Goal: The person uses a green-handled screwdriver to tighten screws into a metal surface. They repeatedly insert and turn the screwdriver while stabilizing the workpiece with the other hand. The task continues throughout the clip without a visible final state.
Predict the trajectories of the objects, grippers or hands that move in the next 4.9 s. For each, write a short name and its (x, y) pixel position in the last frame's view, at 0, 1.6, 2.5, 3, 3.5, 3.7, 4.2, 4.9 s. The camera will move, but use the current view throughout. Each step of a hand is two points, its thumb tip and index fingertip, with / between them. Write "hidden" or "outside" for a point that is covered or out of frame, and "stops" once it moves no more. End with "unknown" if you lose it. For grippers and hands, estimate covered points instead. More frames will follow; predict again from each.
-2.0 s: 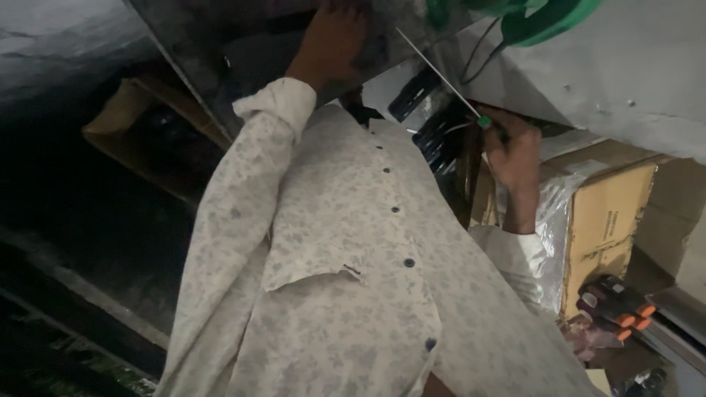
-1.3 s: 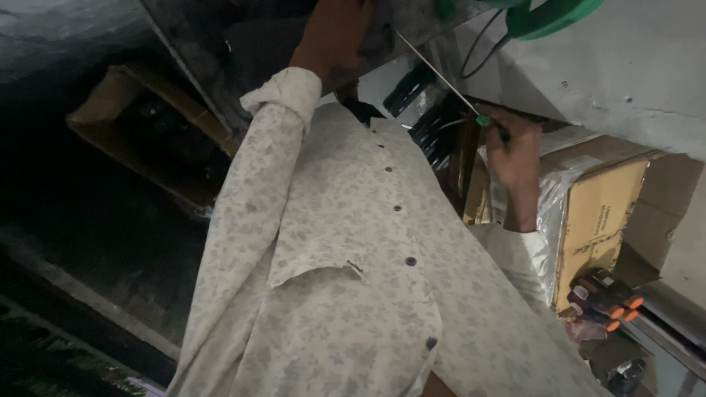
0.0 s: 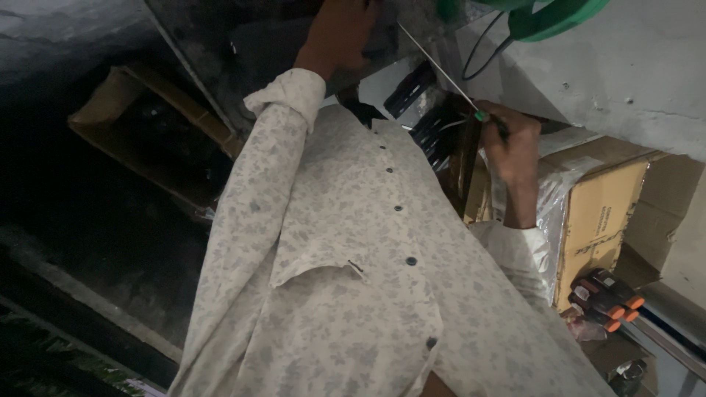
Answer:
green-handled screwdriver: (480, 115) hidden hidden (510, 67) (505, 70) (502, 75) (463, 81) (478, 18)
left hand: (363, 54)/(373, 1) (370, 51)/(372, 11) (366, 52)/(370, 1) (362, 55)/(365, 17) (358, 55)/(362, 23) (358, 55)/(362, 20) (362, 58)/(363, 19) (365, 58)/(368, 17)
right hand: (494, 125)/(480, 103) (495, 50)/(495, 36) unknown

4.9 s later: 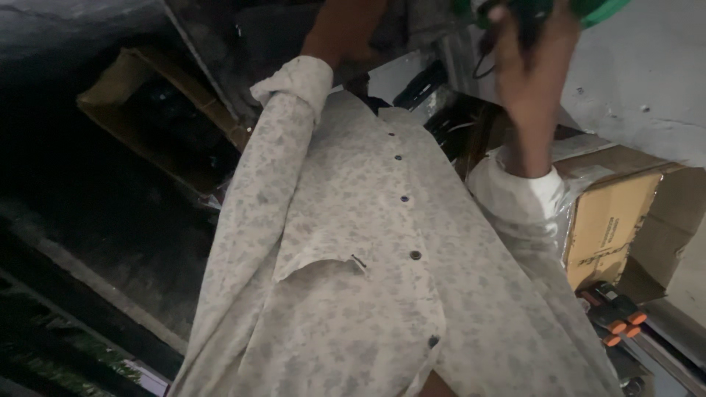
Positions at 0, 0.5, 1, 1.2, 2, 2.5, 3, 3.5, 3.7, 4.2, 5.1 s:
green-handled screwdriver: (491, 11) (508, 15) (518, 17) (526, 23) (478, 54) (508, 45) (557, 89) (535, 152) (478, 155) (375, 130) hidden
left hand: (375, 51)/(380, 10) (373, 49)/(381, 14) (370, 47)/(375, 13) (369, 47)/(374, 13) (370, 50)/(373, 17) (371, 45)/(373, 14) (377, 55)/(375, 35) (372, 58)/(365, 41) (404, 102)/(403, 72) (364, 125)/(367, 122) (329, 100)/(329, 102)
right hand: (489, 10)/outside (363, 59)/(367, 27) (547, 20)/outside (553, 29)/(582, 10) (478, 57)/(483, 48) (524, 45)/(534, 32) (577, 97)/(579, 96) (553, 159)/(561, 155) (488, 157)/(495, 155) (417, 119)/(416, 115) (428, 38)/(430, 39)

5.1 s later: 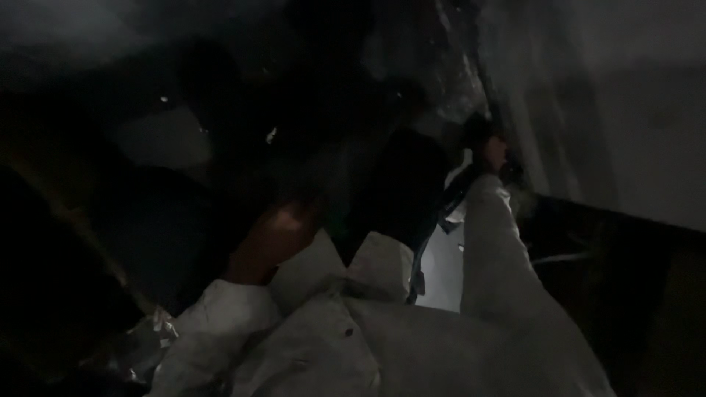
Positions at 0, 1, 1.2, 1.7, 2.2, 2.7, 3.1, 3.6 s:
green-handled screwdriver: hidden (372, 234) (398, 363) hidden hidden hidden outside hidden
small black plastic part: (477, 132) (483, 139) outside hidden hidden hidden hidden hidden
left hand: (313, 215)/(314, 218) (346, 233)/(342, 240) (370, 366)/(376, 333) unknown
right hand: (479, 127)/(482, 130) (487, 127)/(492, 124) outside unknown

